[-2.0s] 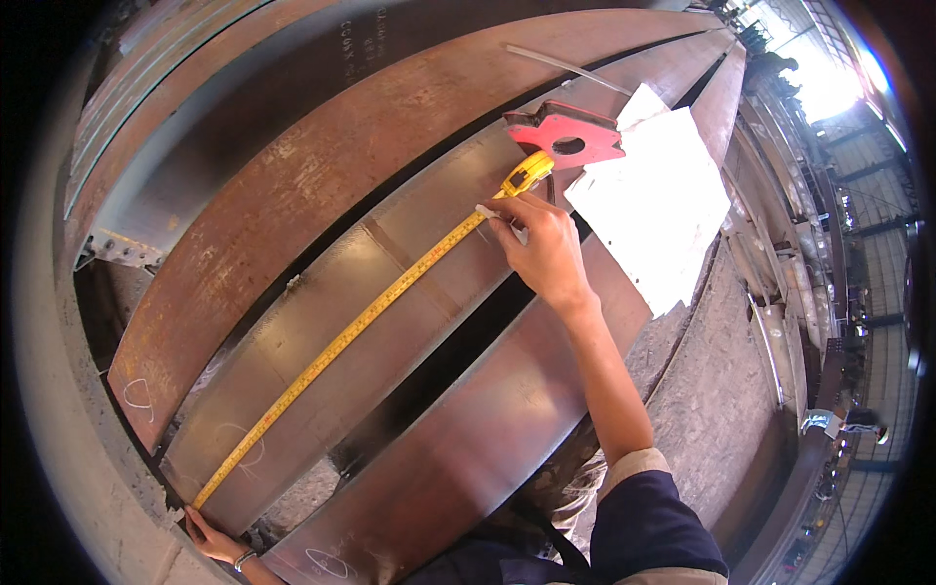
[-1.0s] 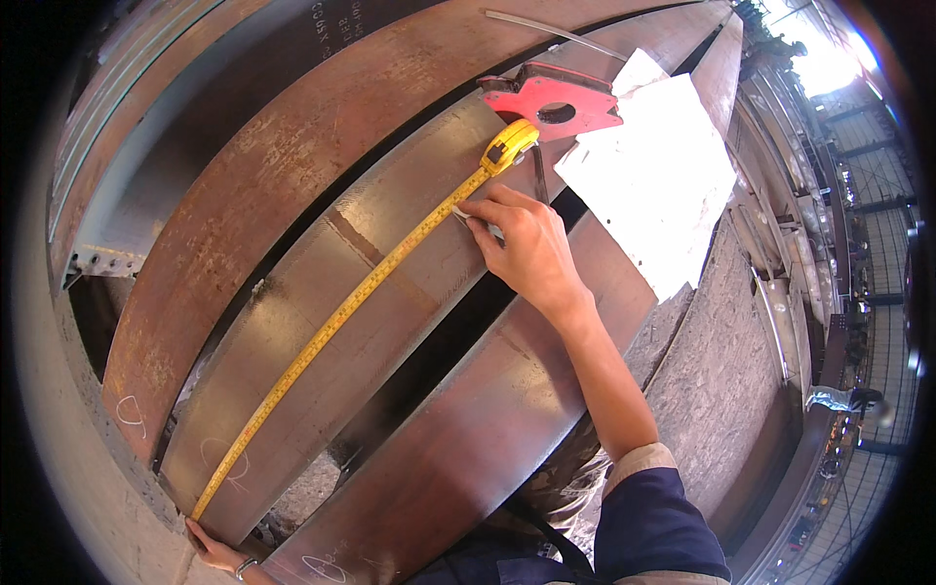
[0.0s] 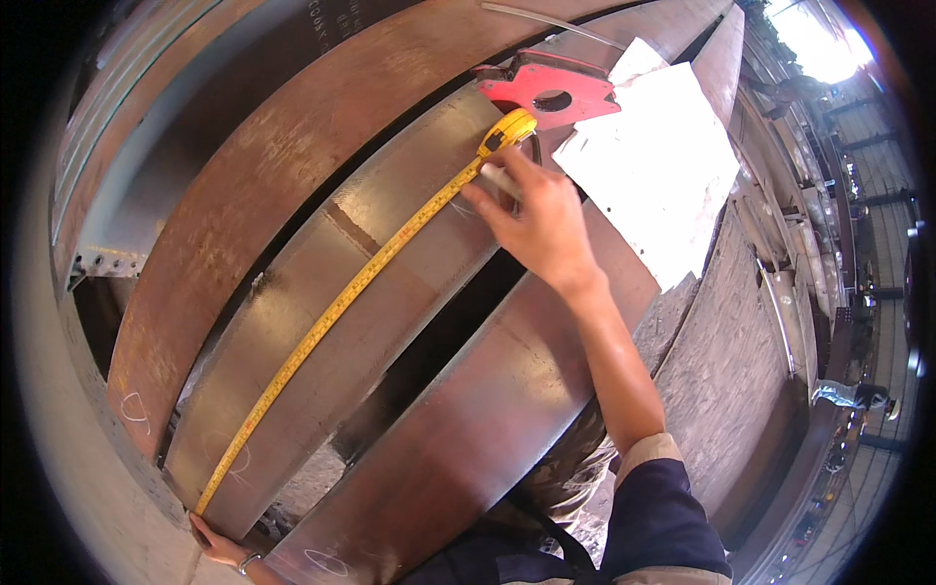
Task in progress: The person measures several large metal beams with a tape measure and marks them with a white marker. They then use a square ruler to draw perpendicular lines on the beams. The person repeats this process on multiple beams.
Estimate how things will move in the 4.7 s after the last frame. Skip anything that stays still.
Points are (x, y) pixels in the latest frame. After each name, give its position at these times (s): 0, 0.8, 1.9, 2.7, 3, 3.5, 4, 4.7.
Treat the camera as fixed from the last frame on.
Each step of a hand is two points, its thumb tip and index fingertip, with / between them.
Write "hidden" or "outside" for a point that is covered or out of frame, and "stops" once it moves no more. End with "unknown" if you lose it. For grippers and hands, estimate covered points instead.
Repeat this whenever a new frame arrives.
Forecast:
yellow tape measure: (354, 287) (354, 297) (354, 307) (321, 322) (325, 293) (320, 279) (314, 284) (309, 297)
white chalk marker: (500, 178) (490, 207) (499, 206) (518, 147) (567, 169) (639, 300) (641, 313) (624, 266)
left hand: (189, 516)/(190, 512) (189, 516)/(189, 514) (192, 515)/(192, 513) (193, 500)/(194, 497) (192, 492)/(193, 489) (188, 484)/(192, 482) stops
right hand: (490, 195)/(493, 170) (489, 210)/(467, 197) (497, 211)/(472, 195) (483, 154)/(522, 107) (543, 182)/(570, 158) (666, 293)/(662, 282) (636, 311)/(632, 304) (629, 270)/(623, 259)

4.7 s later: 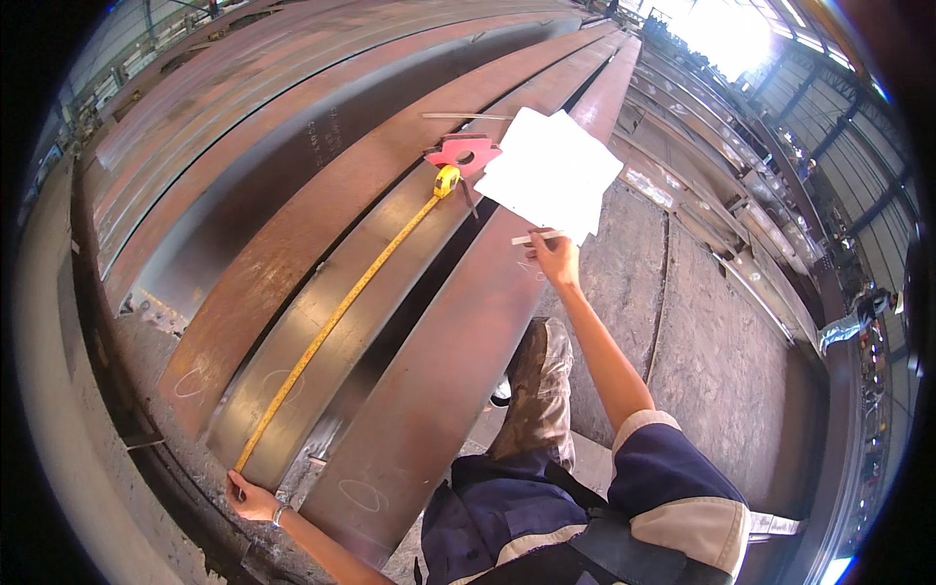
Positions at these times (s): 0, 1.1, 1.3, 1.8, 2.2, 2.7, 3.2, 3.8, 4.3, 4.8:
yellow tape measure: (339, 312) (338, 326) (339, 324) (332, 320) (319, 323) (326, 320) (341, 325) (350, 315) (353, 345) (280, 317)
white chalk marker: (534, 237) (480, 210) (514, 214) (605, 331) (585, 477) (572, 480) (510, 398) hidden hidden hidden
left hand: (227, 470)/(228, 475) (235, 468)/(237, 475) (234, 469)/(237, 475) (232, 462)/(232, 468) (228, 449)/(231, 454) (239, 437)/(235, 438) (253, 460)/(250, 458) (249, 482)/(245, 483) (269, 499)/(265, 497) (190, 448)/(189, 448)
right hand: (536, 236)/(533, 234) (480, 204)/(479, 207) (515, 207)/(513, 210) (605, 323)/(597, 329) (589, 467)/(579, 477) (572, 469)/(565, 478) (501, 396)/(506, 392) (463, 221)/(458, 190) (471, 180)/(452, 169) (429, 165)/(423, 159)

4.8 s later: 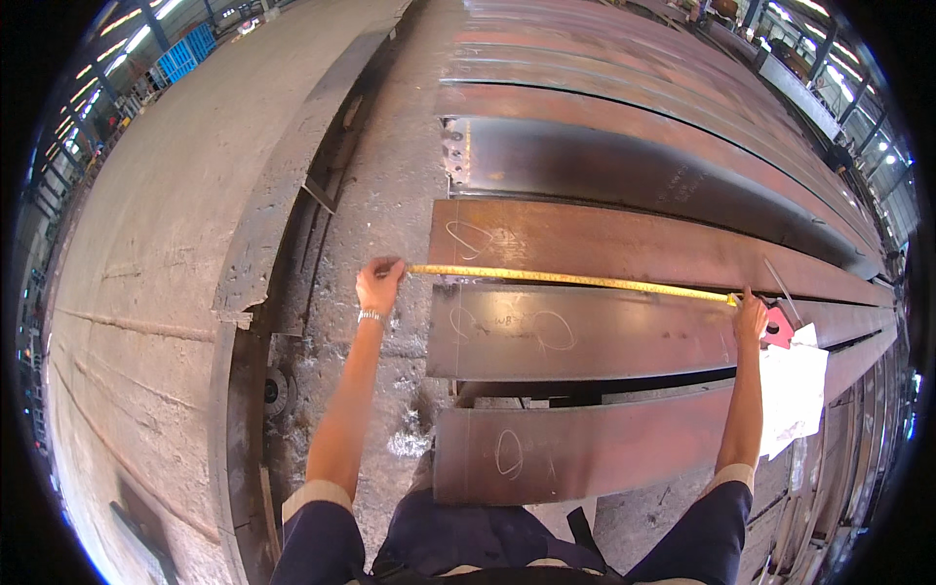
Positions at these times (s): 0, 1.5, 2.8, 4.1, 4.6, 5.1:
yellow tape measure: (585, 281) (569, 258) (590, 251) (575, 257) (568, 250) (566, 247)
white chalk marker: hidden hidden hidden hidden (647, 272) (562, 310)
left hand: (400, 263)/(397, 261) (430, 248)/(422, 249) (419, 243)/(414, 243) (426, 246)/(420, 247) (430, 243)/(423, 245) (439, 245)/(432, 241)
right hand: (746, 301)/(747, 293) (741, 259)/(740, 252) (717, 279)/(720, 261) (735, 268)/(734, 259) (646, 269)/(653, 270) (557, 292)/(556, 297)

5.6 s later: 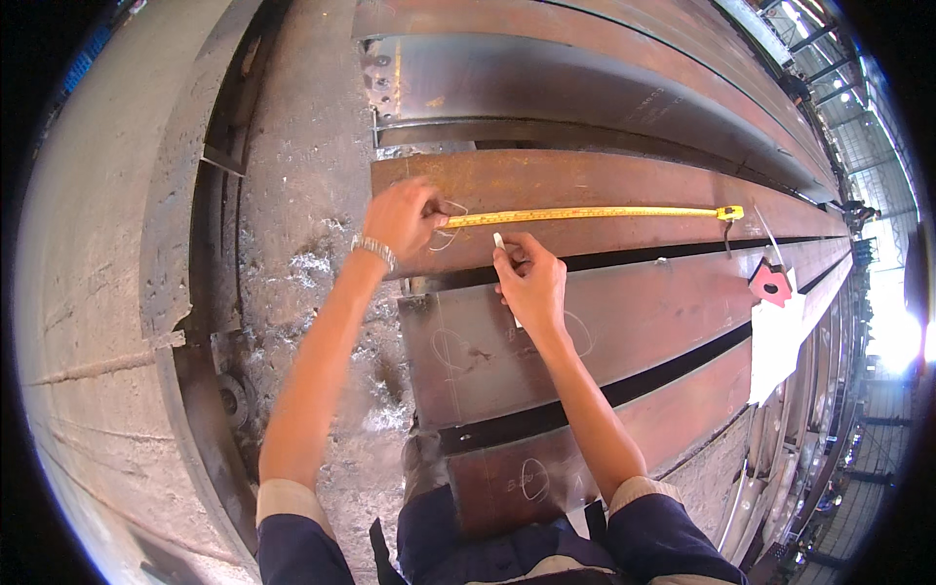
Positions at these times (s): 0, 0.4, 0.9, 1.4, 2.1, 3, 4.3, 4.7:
yellow tape measure: (588, 212) (556, 214) (558, 213) stops
white chalk marker: (507, 275) (505, 279) (508, 279) (499, 270) (542, 236) (525, 235) (524, 233) (531, 247)
left hand: (444, 223)/(437, 211) (456, 219)/(454, 202) (457, 221)/(454, 207) stops
right hand: (501, 251)/(504, 242) (497, 246)/(499, 242) (501, 246)/(503, 242) (490, 243)/(493, 241) (540, 238)/(542, 235) (524, 234)/(526, 230) (521, 239)/(527, 232) (533, 248)/(532, 245)

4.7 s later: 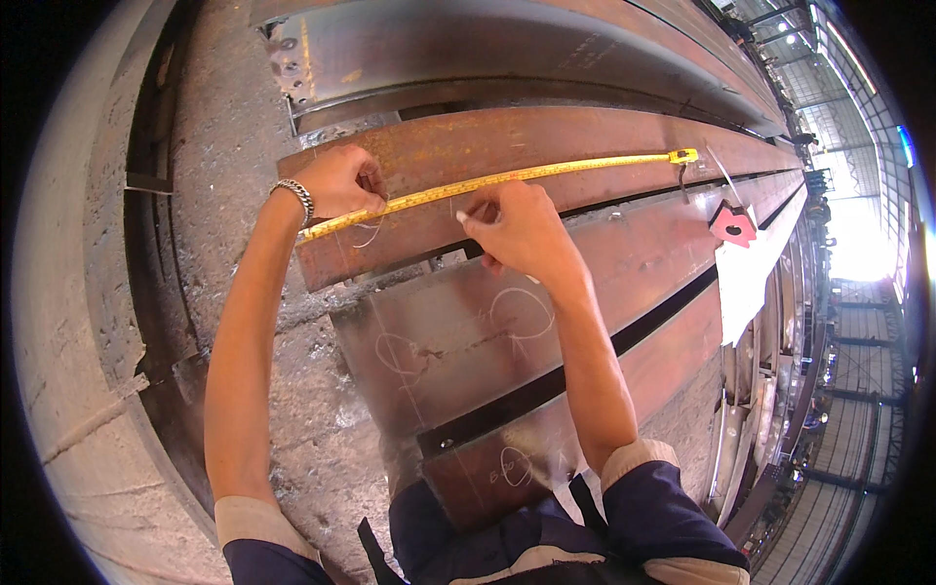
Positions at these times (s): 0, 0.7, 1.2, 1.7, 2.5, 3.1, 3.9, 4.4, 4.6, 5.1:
yellow tape measure: (500, 177) (501, 177) (501, 178) (501, 178) (507, 176) (514, 175) (572, 172) (598, 169) (598, 169) (584, 164)
white chalk marker: (468, 222) (460, 207) (495, 243) (531, 282) (561, 308) (564, 297) (626, 202) (676, 227) (679, 229) (670, 219)
left hand: (377, 206)/(372, 194) (376, 208)/(371, 197) (375, 210)/(370, 197) (377, 207)/(369, 194) (376, 207)/(369, 198) (372, 206)/(365, 194) (353, 204)/(346, 192) (386, 165)/(367, 144) (556, 135)/(535, 113) (627, 153)/(617, 141)
right hand: (470, 224)/(469, 219) (463, 210)/(465, 199) (507, 223)/(503, 210) (538, 281)/(539, 271) (565, 309)/(563, 303) (567, 294)/(570, 292) (629, 201)/(632, 199) (678, 226)/(676, 225) (682, 227)/(679, 224) (672, 221)/(670, 218)

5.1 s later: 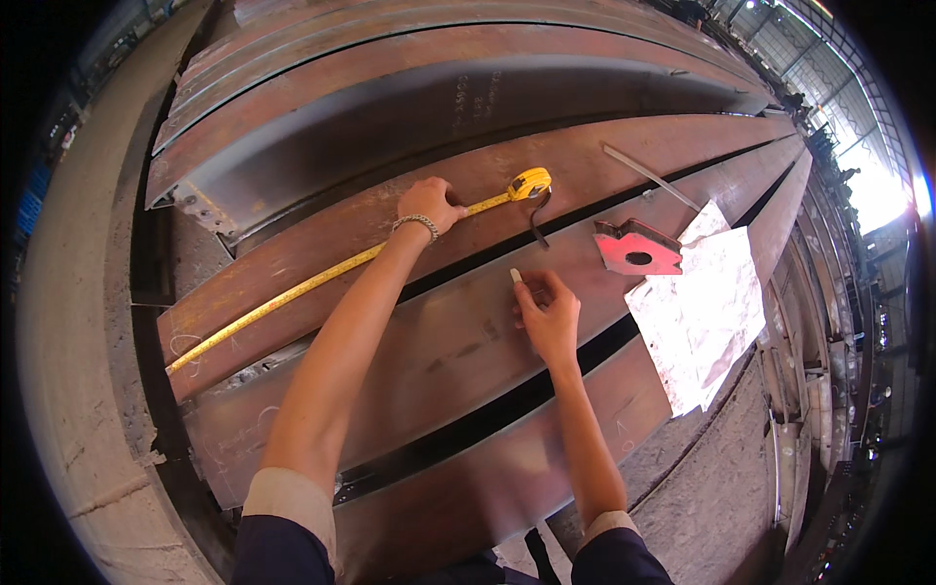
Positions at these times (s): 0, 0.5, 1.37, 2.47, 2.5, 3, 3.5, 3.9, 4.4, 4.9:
yellow tape measure: (347, 265) (360, 259) (367, 255) (370, 255) (370, 255) (371, 252) (375, 248) (371, 253) (366, 256) (346, 252)
white chalk marker: (518, 281) (491, 218) (483, 217) (484, 221) (484, 221) (566, 241) (519, 184) (506, 219) (514, 228) (549, 186)
right hand: (519, 283)/(521, 279) (494, 216)/(499, 211) (486, 221)/(493, 219) (488, 222)/(491, 217) (488, 223)/(491, 217) (511, 232)/(518, 230) (522, 195)/(527, 185) (504, 218)/(514, 215) (502, 227)/(510, 226) (538, 193)/(553, 188)

